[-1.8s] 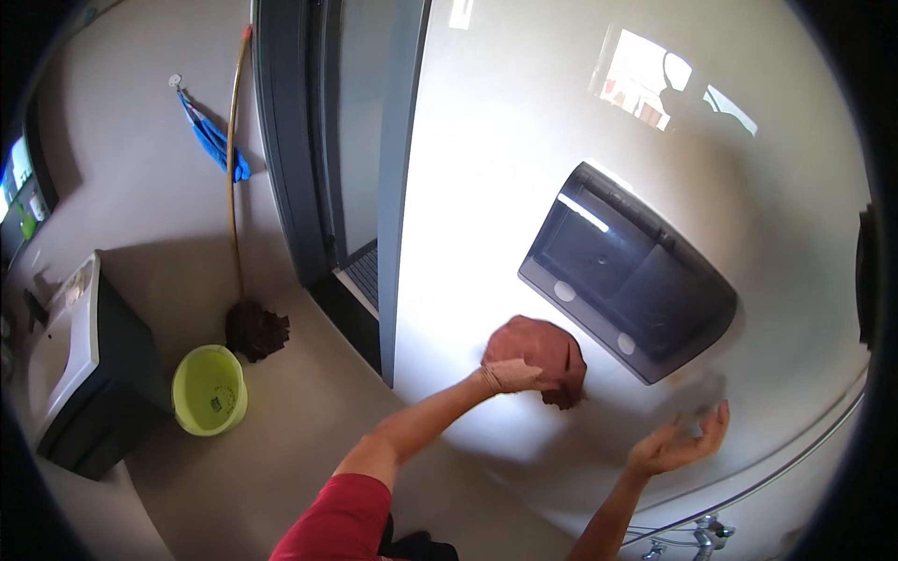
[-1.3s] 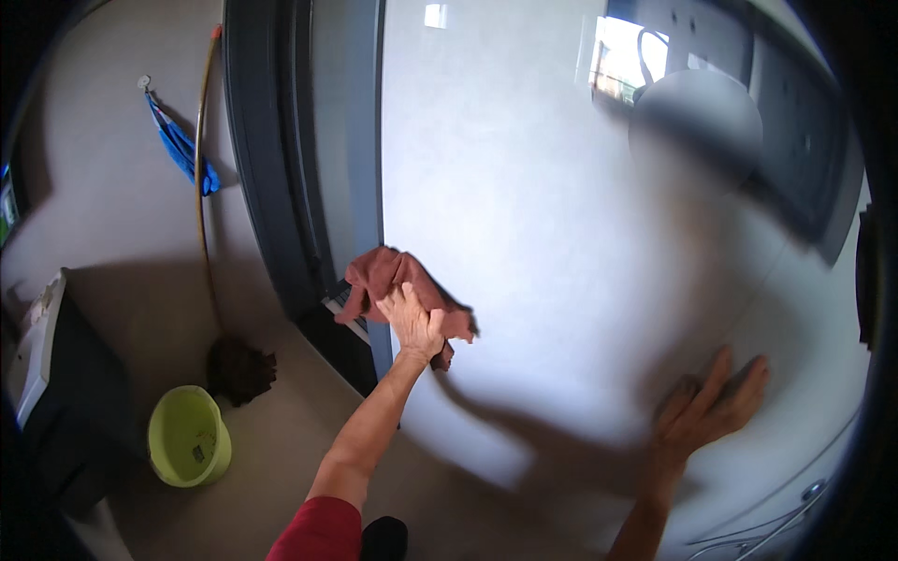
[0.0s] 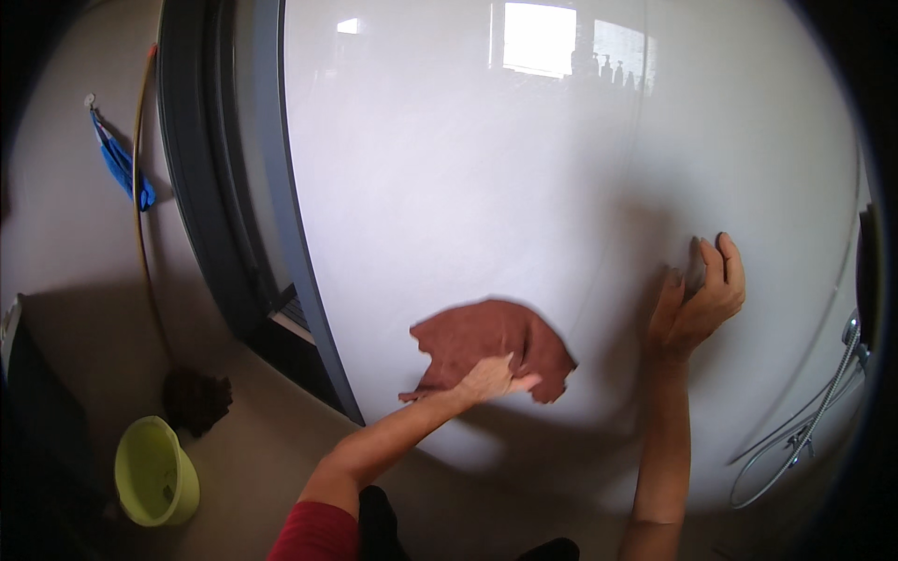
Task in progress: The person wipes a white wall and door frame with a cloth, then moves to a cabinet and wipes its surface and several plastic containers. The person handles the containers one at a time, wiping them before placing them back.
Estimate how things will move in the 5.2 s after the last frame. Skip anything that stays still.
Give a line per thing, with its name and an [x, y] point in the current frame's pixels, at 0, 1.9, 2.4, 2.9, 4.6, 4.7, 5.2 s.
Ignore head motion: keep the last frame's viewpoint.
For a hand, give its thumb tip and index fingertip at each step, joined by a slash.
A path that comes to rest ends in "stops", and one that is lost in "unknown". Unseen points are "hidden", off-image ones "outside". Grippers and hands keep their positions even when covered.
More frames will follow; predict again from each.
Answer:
reddish-brown cloth: [491, 345] [395, 424] [326, 314] [412, 446] [484, 285] [518, 272] [775, 335]
left hand: [536, 379]/[516, 366] [390, 416]/[379, 417] [374, 319]/[341, 309] [402, 435]/[393, 439] [388, 267]/[365, 236] [405, 265]/[369, 228] [432, 266]/[393, 226]

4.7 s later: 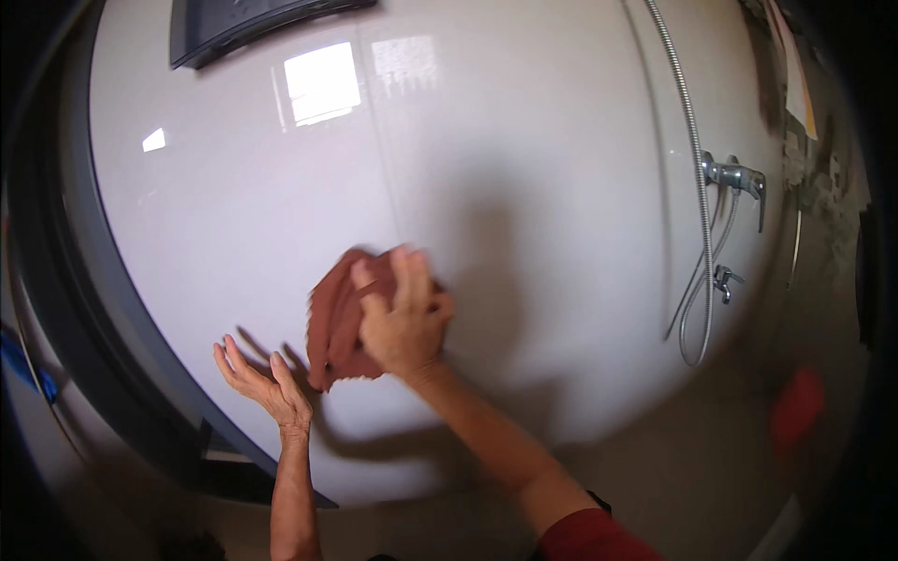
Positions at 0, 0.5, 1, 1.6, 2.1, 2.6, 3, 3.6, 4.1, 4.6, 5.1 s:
reddish-brown cloth: [358, 316] [624, 232] [273, 281] [591, 281] [611, 416] [623, 346] [412, 384] [545, 315] [453, 459] [605, 394] [542, 421]
left hand: [272, 355]/[231, 339] [293, 345]/[247, 328] [299, 349]/[240, 337] [276, 347]/[236, 327] [265, 351]/[226, 327] [263, 348]/[224, 327] [381, 432]/[342, 410] [432, 524]/[425, 513] [436, 539]/[432, 526] [470, 541]/[464, 528] [459, 555]/[452, 541]
right hand: [383, 295]/[382, 266] [642, 207]/[662, 197] [255, 296]/[225, 247] [578, 275]/[602, 241] [629, 405]/[630, 397] [603, 325]/[614, 319] [382, 389]/[383, 361] [512, 341]/[524, 314] [440, 459]/[422, 451] [605, 382]/[615, 373] [498, 418]/[512, 409]

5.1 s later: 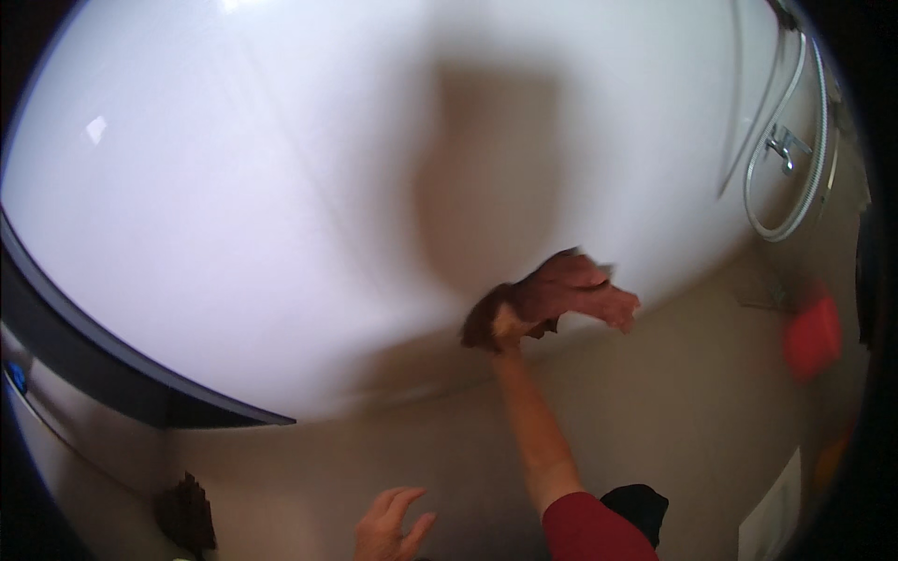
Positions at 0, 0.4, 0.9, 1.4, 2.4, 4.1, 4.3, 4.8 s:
reddish-brown cloth: [551, 295] [317, 326] [300, 405] [490, 362] [223, 380] [120, 286] [225, 355] [621, 32]
left hand: [437, 513]/[427, 491] [427, 524]/[413, 500] [395, 521]/[380, 498] [409, 533]/[394, 509] [391, 510]/[379, 487] [408, 502]/[396, 478] [413, 509]/[400, 483] [436, 502]/[424, 480]
right hand: [489, 289]/[509, 277] [274, 301]/[259, 287] [294, 398]/[265, 394] [480, 375]/[452, 373] [220, 403]/[210, 396] [122, 320]/[112, 294] [201, 378]/[209, 375] [603, 3]/outside

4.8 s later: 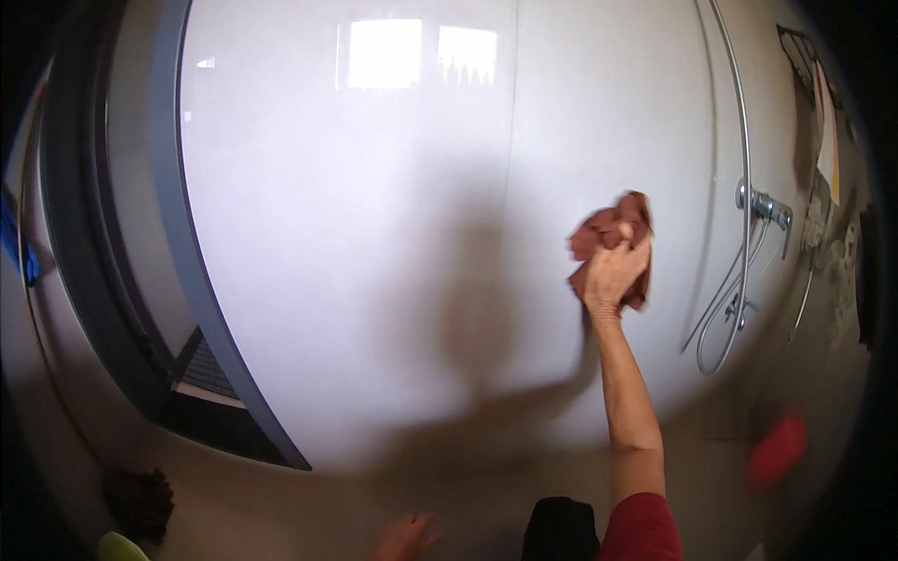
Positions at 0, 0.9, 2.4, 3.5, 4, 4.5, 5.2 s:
reddish-brown cloth: [615, 247] [646, 158] [202, 257] [312, 371] [312, 388] [531, 390] outside
left hand: [439, 535]/[429, 519] [431, 530]/[424, 513] [412, 537]/[402, 518] [424, 537]/[416, 524] [485, 546]/[476, 539] outside [239, 542]/[281, 525]
right hand: [610, 231]/[629, 214] [637, 147]/[655, 132] [185, 276]/[184, 271] [300, 374]/[289, 370] [287, 401]/[292, 397] [468, 444]/[456, 438] [221, 533]/[191, 512]

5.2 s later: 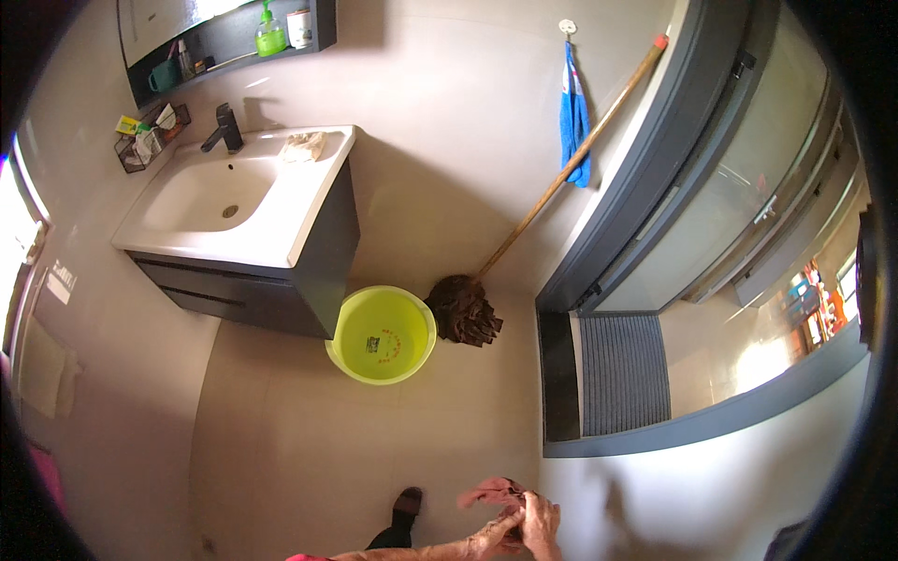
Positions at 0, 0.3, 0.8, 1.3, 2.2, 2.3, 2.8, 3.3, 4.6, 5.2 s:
reddish-brown cloth: [498, 495] [549, 502] [588, 444] [570, 433] [552, 414] [556, 409] [581, 429] [574, 386] [642, 428] [654, 418]
small off-white cloth: [302, 146] [302, 146] [302, 146] [302, 146] [312, 169] [315, 178] [314, 192] [340, 175] hidden [654, 270]
left hand: [518, 513]/[527, 520] [535, 496]/[539, 499] [543, 439]/[544, 436] [395, 210]/[389, 192] [315, 183]/[309, 175] [317, 195]/[311, 186] [314, 213]/[311, 192] [354, 193]/[345, 178] [578, 291]/[580, 296] [644, 270]/[646, 277]
right hand: [521, 509]/[528, 495] [551, 501]/[549, 488] [607, 435]/[601, 435] [586, 408]/[587, 416] [567, 406]/[569, 416] [572, 400]/[575, 410] [586, 422]/[593, 431] [576, 393]/[580, 398] [636, 431]/[642, 435] [661, 414]/[658, 424]

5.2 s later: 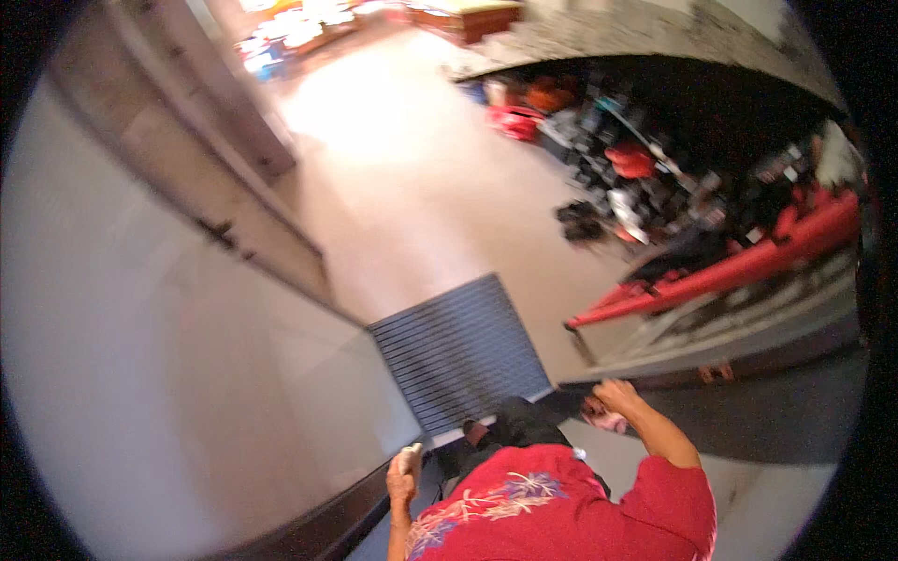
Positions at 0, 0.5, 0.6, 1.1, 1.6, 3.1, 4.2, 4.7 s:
reddish-brown cloth: [603, 414] [606, 395] [592, 364] [485, 196] [484, 138] [275, 107] [173, 168] [185, 181]
small off-white cloth: [410, 457] [390, 402] [383, 404] [359, 310] [336, 201] [280, 163] hidden [170, 251]
gray door with copper stripe: hidden hidden hidden [170, 109] [170, 109] [170, 109] [165, 143] [170, 143]
left hand: [409, 461]/[409, 450] [383, 417]/[386, 407] [380, 412]/[378, 405] [375, 315]/[367, 315] [343, 221]/[335, 224] [297, 176]/[292, 185] [214, 219]/[217, 226] [181, 262]/[184, 268]
right hand: [595, 404]/[601, 399] [600, 377]/[602, 379] [592, 335]/[596, 336] [492, 184]/[483, 179] [476, 130]/[484, 131] [275, 104]/[275, 108] [176, 167]/[174, 167] [187, 178]/[187, 178]

